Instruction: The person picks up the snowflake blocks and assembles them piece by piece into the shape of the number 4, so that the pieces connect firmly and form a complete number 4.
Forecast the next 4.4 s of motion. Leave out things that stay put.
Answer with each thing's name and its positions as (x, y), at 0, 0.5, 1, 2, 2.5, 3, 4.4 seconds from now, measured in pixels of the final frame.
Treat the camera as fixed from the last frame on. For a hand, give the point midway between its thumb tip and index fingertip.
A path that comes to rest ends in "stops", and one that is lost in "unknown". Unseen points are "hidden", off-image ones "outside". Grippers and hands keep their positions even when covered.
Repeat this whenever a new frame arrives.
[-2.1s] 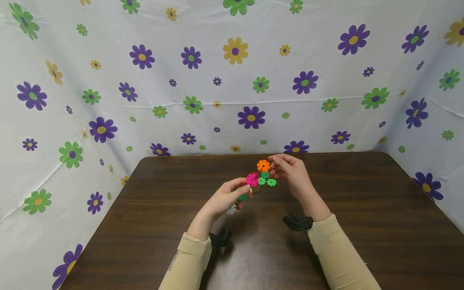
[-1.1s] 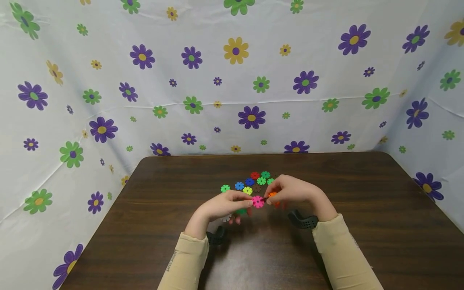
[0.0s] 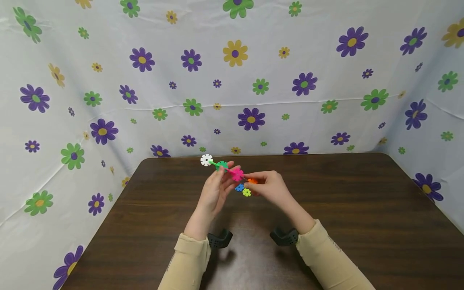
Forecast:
multicolored snowflake block assembly: (236, 174) (228, 179) (224, 182) (222, 183) (225, 183) (221, 178) (224, 179)
left hand: (228, 165) (224, 163) (224, 163) (225, 166) (226, 170) (218, 167) (222, 169)
right hand: (244, 182) (236, 191) (257, 179) (274, 182) stops

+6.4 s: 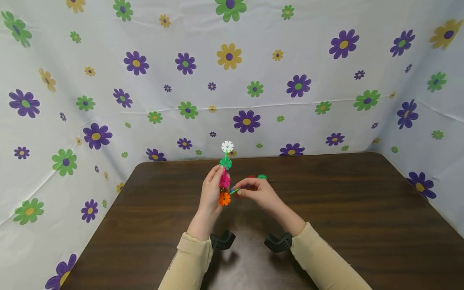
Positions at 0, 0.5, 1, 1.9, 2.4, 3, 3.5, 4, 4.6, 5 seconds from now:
light green snowflake block: (234, 192) (234, 192) (233, 192) (230, 191) (230, 191) (227, 189) stops
brown snowflake block: (272, 179) (272, 179) (272, 179) (272, 179) (272, 179) (272, 179) (272, 179) (271, 177) (273, 177) (261, 176)
right hand: (235, 191) (235, 191) (235, 191) (230, 190) (230, 190) (264, 171) (271, 175) (271, 178) (273, 178) (261, 173)

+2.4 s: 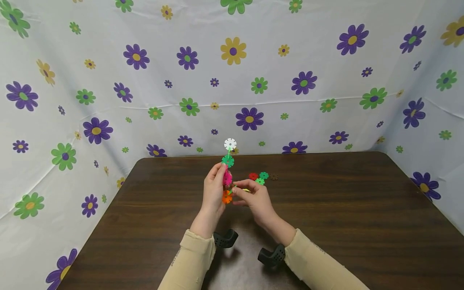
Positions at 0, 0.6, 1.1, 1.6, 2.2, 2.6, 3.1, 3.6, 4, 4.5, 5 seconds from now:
brown snowflake block: (273, 176) (273, 176) (273, 176) (274, 176) (277, 175) (265, 175) (245, 176) (237, 180) (236, 180) (234, 180) (232, 182)
right hand: (232, 188) (266, 169) (273, 173) (273, 176) (276, 176) (264, 171) (245, 171) (236, 178) (236, 178) (234, 179) (233, 182)

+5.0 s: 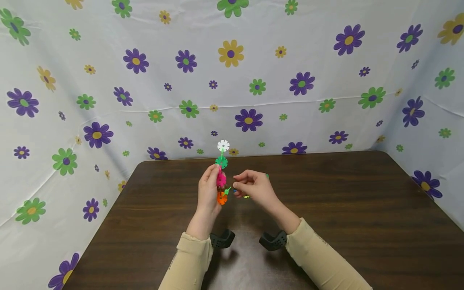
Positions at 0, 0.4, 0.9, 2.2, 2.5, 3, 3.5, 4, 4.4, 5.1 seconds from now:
dark green snowflake block: (267, 176) (267, 176) (267, 176) (267, 176) (264, 177) (262, 172) (255, 164) (243, 172) (240, 175) (239, 178)
right hand: (233, 183) (233, 183) (240, 174) (263, 177) (264, 178) (263, 171) (257, 162) (245, 170) (241, 174) (240, 174)

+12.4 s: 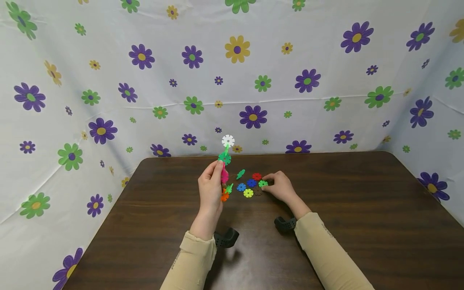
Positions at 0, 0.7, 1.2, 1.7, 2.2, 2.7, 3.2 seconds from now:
light green snowflake block: (263, 184) (258, 168) (254, 167) (251, 170) stops
right hand: (263, 185) (260, 166) (256, 166) (252, 168) (249, 169) (250, 167) (256, 172)

